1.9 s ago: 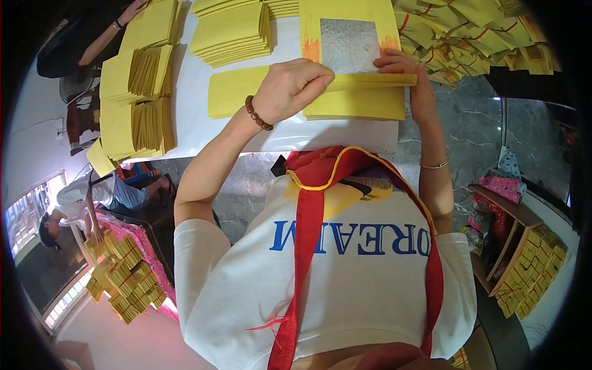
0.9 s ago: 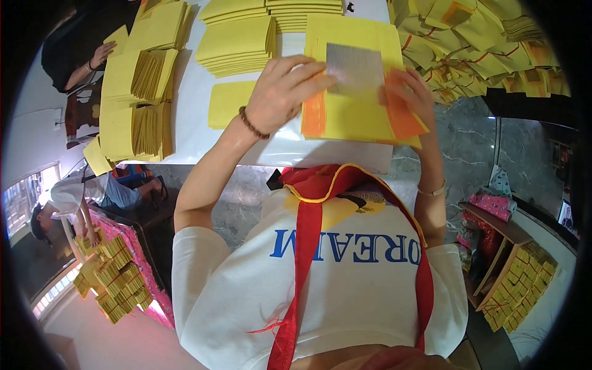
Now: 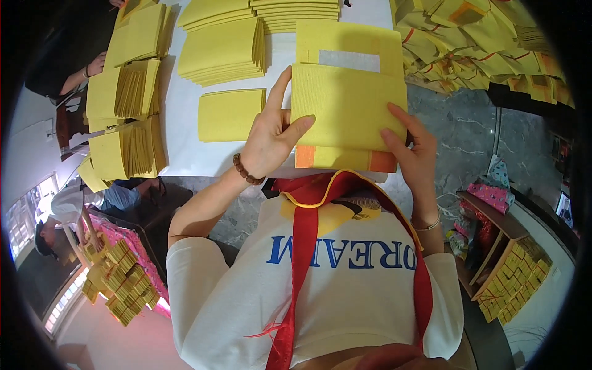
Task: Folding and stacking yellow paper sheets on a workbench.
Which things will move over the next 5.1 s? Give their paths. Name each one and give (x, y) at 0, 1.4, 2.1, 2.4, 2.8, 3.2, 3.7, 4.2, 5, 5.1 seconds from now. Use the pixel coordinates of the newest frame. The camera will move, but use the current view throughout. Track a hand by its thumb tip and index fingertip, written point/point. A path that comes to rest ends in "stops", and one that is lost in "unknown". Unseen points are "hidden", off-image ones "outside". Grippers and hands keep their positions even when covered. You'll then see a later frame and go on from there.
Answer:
yellow paper sheets with silver foil patch: (349, 106) (348, 107) (352, 107) (228, 118) (237, 113) (240, 109) (225, 117) stops
left hand: (307, 120)/(286, 74) (342, 129)/(351, 90) (340, 128)/(356, 103) (220, 135)/(224, 114) (235, 133)/(238, 110) (240, 133)/(239, 109) (283, 142)/(295, 113) (328, 159)/(331, 147) (322, 135)/(318, 135) (318, 130)/(317, 126)
right hand: (382, 132)/(389, 106) (338, 142)/(342, 104) (446, 121)/(460, 86) (448, 119)/(446, 98) (429, 113)/(424, 95) (416, 116)/(418, 99) (383, 123)/(383, 115) (394, 116)/(383, 120) (402, 119)/(384, 107) (387, 125)/(380, 109)

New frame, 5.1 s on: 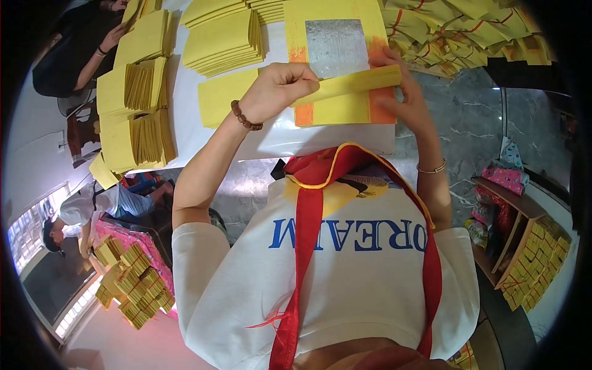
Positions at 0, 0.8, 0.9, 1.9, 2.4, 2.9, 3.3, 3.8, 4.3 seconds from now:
yellow paper sheets with silver foil patch: (339, 55) (342, 80) (344, 83) (339, 69) (343, 72) (337, 68) (339, 73) (220, 88) (230, 95)
left hand: (315, 92)/(314, 91) (305, 105)/(309, 95) (306, 101)/(307, 93) (308, 82)/(280, 47) (358, 91)/(353, 51) (343, 85)/(339, 46) (352, 100)/(361, 69) (221, 106)/(220, 84) (236, 113)/(233, 93)
right hand: (382, 84)/(373, 71) (389, 116)/(386, 96) (388, 111)/(384, 92) (375, 80)/(377, 61) (378, 78)/(381, 57) (336, 87)/(342, 47) (398, 52)/(400, 15) (424, 65)/(434, 43) (401, 69)/(399, 51)

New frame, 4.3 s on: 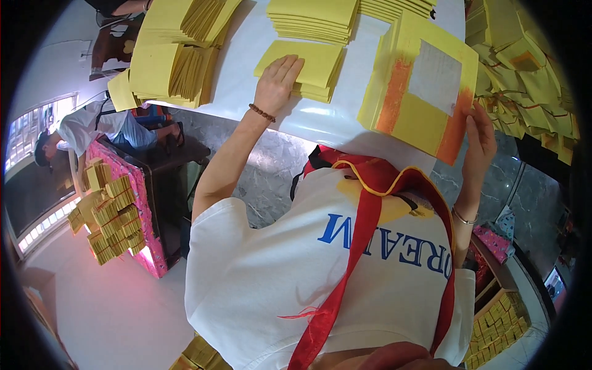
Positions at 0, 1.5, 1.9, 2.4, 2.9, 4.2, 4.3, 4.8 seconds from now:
left hand: (293, 83)/(301, 62) (412, 119)/(419, 113) (409, 104)/(404, 102) (407, 98)/(402, 98) (389, 91)/(416, 85) (400, 79)/(387, 69) (396, 74)/(384, 60) (436, 125)/(449, 92)
right hand: (470, 118)/(474, 102) (466, 115)/(450, 112) (473, 115)/(457, 100) (466, 119)/(453, 108) (454, 130)/(463, 120) (451, 120)/(454, 104) stops

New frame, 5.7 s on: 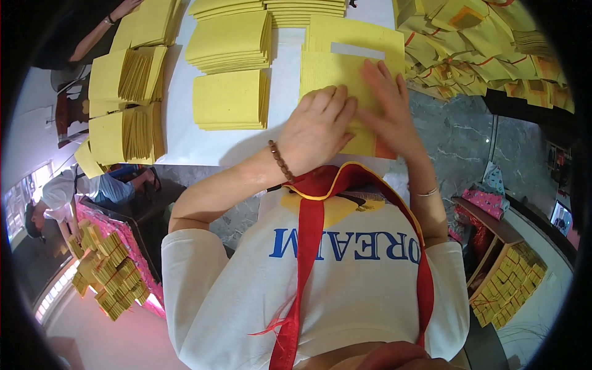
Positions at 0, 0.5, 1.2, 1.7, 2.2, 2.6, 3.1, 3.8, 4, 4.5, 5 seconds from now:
yellow paper sheets with silver foil patch: (352, 91) (252, 87) (235, 99) (224, 95) stops
yellow paper sheets with silver foil patch: hidden (354, 82) (354, 82) (354, 82) (354, 81) (352, 81) (351, 78) (351, 116) (357, 106) (353, 92) (352, 93)
left hand: (345, 128)/(358, 97) (240, 102)/(247, 74) (228, 123)/(231, 96) (314, 144)/(331, 122) (331, 131)/(334, 126) (330, 124)/(328, 123) (329, 118)/(329, 114) (303, 143)/(321, 127) (312, 119)/(313, 111) (317, 93)/(310, 90) (315, 90)/(302, 77)
right hand: (362, 104)/(367, 68) (454, 103)/(453, 85) (423, 97)/(423, 83) (389, 115)/(391, 110) (399, 109)/(389, 109) (399, 108)/(389, 107) (387, 119)/(388, 110) (384, 156)/(381, 141) (384, 133)/(384, 116) (385, 110)/(389, 92) (385, 109)/(389, 92)

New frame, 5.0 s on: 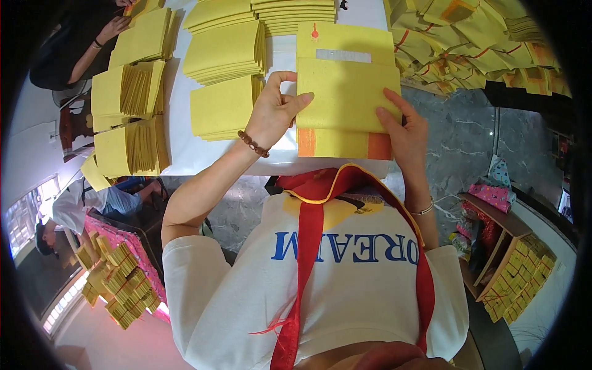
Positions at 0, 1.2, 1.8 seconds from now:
left hand: (311, 96)/(297, 84) (339, 110)/(334, 70) (353, 122)/(366, 92)
right hand: (380, 111)/(384, 93) (336, 121)/(345, 85) (412, 92)/(426, 59)

